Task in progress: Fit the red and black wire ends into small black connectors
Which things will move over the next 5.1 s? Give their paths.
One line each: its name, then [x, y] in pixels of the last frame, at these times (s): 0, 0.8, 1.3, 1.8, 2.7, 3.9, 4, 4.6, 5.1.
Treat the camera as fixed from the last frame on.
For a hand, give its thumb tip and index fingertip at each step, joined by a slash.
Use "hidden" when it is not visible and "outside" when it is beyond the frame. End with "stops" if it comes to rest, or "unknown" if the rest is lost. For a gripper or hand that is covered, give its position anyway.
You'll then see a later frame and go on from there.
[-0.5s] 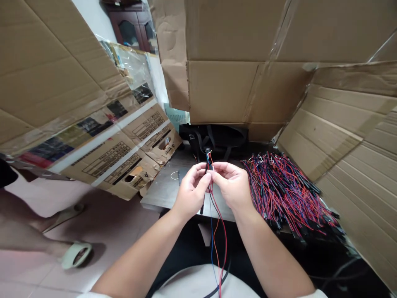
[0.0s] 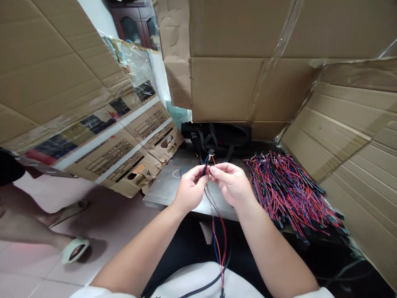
red, blue and black wire harness with connector: [211, 199] [193, 213] [202, 195] [199, 196] [194, 188] [194, 201] [191, 204] [183, 215] [174, 241]
left hand: [211, 176]/[213, 171] [206, 172]/[206, 177] [209, 169]/[208, 172] [211, 169]/[210, 168] [213, 150]/[212, 154] [217, 172]/[215, 182] [218, 173]/[217, 181] [217, 183]/[216, 190] [215, 187]/[217, 195]
right hand: [211, 170]/[214, 169] [213, 163]/[213, 160] [212, 163]/[211, 159] [211, 163]/[213, 163] [210, 150]/[211, 150] [220, 167]/[219, 172] [219, 168]/[220, 173] [221, 178]/[220, 185] [226, 183]/[227, 191]

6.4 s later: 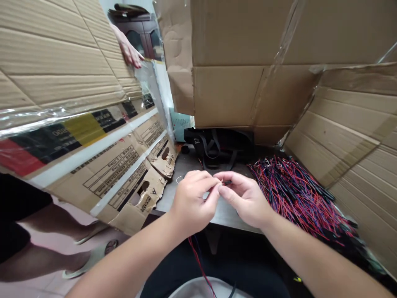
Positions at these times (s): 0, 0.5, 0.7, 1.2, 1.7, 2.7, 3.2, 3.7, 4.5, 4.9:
red, blue and black wire harness with connector: [192, 242] [204, 236] [225, 219] [230, 227] [237, 238] [235, 241] [236, 242] [234, 240] [230, 234] [230, 235]
left hand: [217, 183]/[222, 191] [212, 190]/[217, 181] [215, 190]/[222, 180] [213, 191]/[220, 189] [211, 194]/[217, 179] [210, 194]/[208, 181] [212, 195]/[210, 183] [213, 195]/[210, 186] [213, 196]/[215, 202] [214, 200]/[219, 203]
right hand: [219, 189]/[215, 179] [218, 185]/[225, 172] [220, 186]/[225, 168] [221, 189]/[227, 168] [228, 196]/[237, 170] [226, 199]/[231, 183] [228, 198]/[218, 204] [222, 198]/[216, 203] [221, 195]/[226, 166] [220, 196]/[223, 167]

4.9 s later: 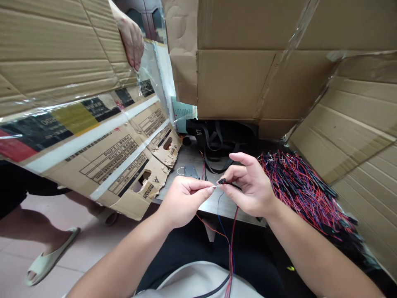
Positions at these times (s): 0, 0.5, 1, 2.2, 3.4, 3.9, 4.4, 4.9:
left hand: [217, 190]/[221, 194] [217, 190]/[215, 205] [211, 188]/[207, 198] [213, 188]/[216, 193] [210, 186]/[212, 191] [210, 187]/[213, 189] [213, 189]/[213, 190] [208, 187]/[212, 192]

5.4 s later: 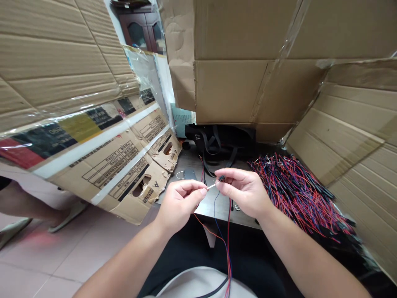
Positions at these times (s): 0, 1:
red, blue and black wire harness with connector: [228, 220] [276, 187]
left hand: [207, 190]/[208, 194] [271, 237]/[265, 237]
right hand: [216, 186]/[214, 175] [274, 135]/[282, 137]

